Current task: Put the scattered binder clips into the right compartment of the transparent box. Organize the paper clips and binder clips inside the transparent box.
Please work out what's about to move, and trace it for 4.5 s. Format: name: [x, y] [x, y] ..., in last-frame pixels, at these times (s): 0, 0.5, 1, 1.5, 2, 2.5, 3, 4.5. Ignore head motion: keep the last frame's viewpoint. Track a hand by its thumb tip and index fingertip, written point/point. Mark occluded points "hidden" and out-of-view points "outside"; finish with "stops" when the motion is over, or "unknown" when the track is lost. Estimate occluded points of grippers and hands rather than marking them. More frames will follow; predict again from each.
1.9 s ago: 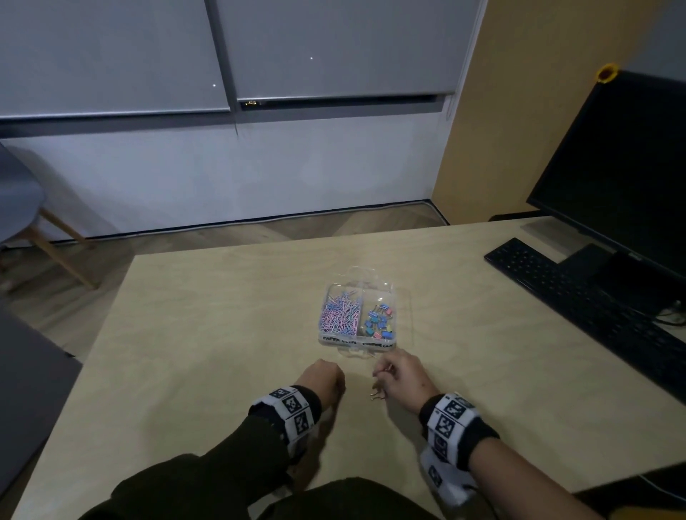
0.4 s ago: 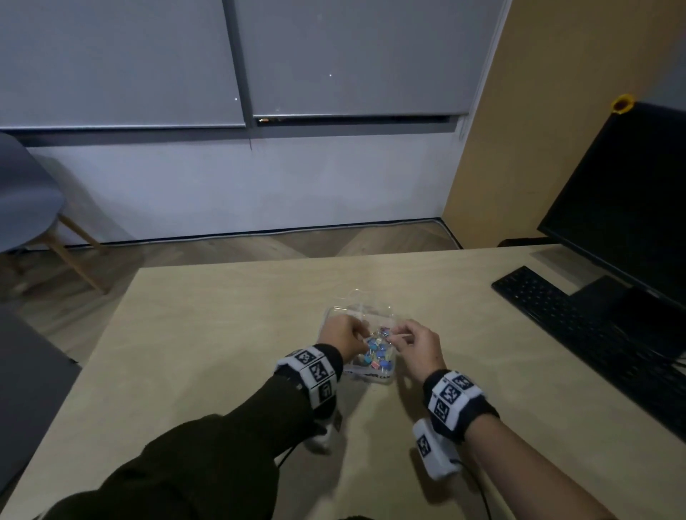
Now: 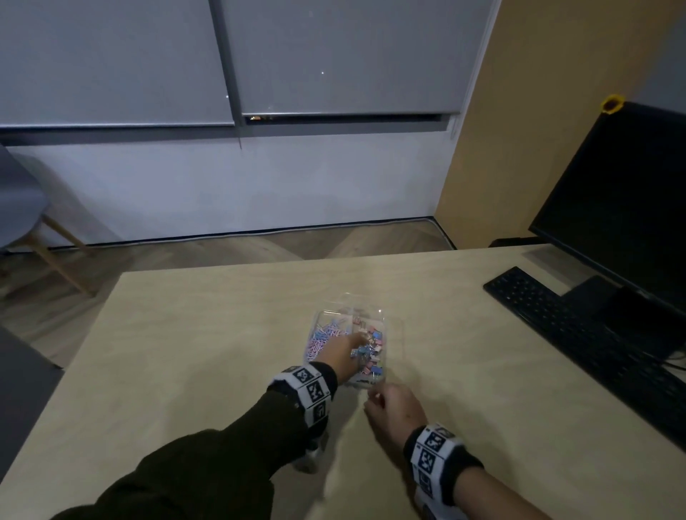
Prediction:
transparent box of clips: [346, 345] [346, 346] [338, 367] [335, 370] [343, 377] [347, 388] [353, 382] [357, 387]
left hand: [359, 355]/[366, 338] [323, 377]/[334, 359] [324, 381]/[328, 373] [301, 391]/[300, 396] [301, 391]/[307, 388] [305, 387]/[312, 386] [305, 392]/[312, 386] [310, 389]/[315, 379]
right hand: [367, 398]/[366, 399] [355, 388]/[359, 390] [358, 352]/[358, 358] [324, 384]/[312, 388] [329, 395]/[323, 399] [343, 358]/[323, 346] [332, 406]/[314, 392] [360, 394]/[341, 385]

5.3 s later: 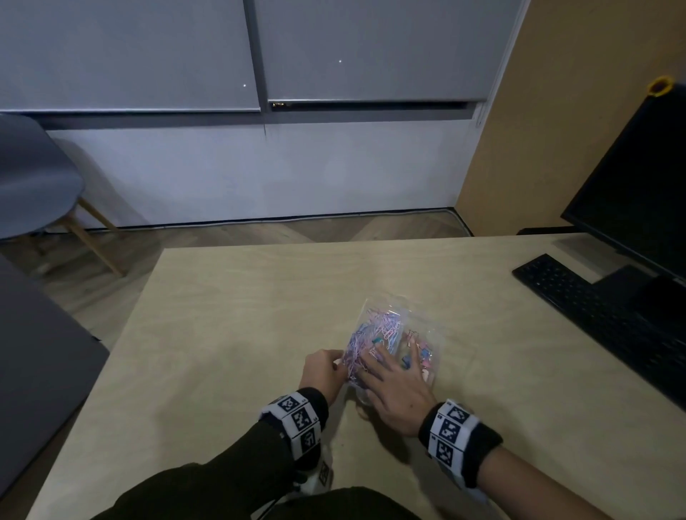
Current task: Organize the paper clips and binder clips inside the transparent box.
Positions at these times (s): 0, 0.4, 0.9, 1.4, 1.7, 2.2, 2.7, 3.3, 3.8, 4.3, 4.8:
transparent box of clips: [392, 354] [391, 358] [390, 362] [383, 365] [388, 359] stops
right hand: [366, 386]/[356, 358] [392, 360]/[384, 351] [372, 340]/[368, 330] [405, 362]/[413, 359] [360, 395]/[344, 379] [403, 356]/[369, 333] [403, 369]/[362, 343] [361, 398]/[348, 380] [393, 370]/[362, 334] [384, 395]/[361, 387] [375, 394]/[349, 370]

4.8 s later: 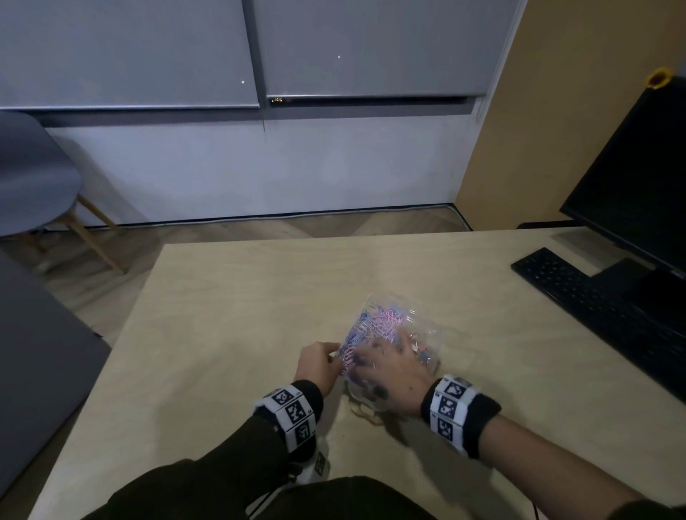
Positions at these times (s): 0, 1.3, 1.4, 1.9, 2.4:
transparent box of clips: [387, 352] [376, 352] [372, 350] [376, 339] [376, 341]
left hand: [338, 355]/[345, 347] [326, 360]/[331, 354] [318, 363]/[325, 355] [318, 352]/[323, 340] [324, 341]/[328, 332]
right hand: [375, 385]/[349, 362] [410, 365]/[389, 339] [445, 355]/[426, 332] [425, 338]/[422, 324] [393, 380]/[389, 362]

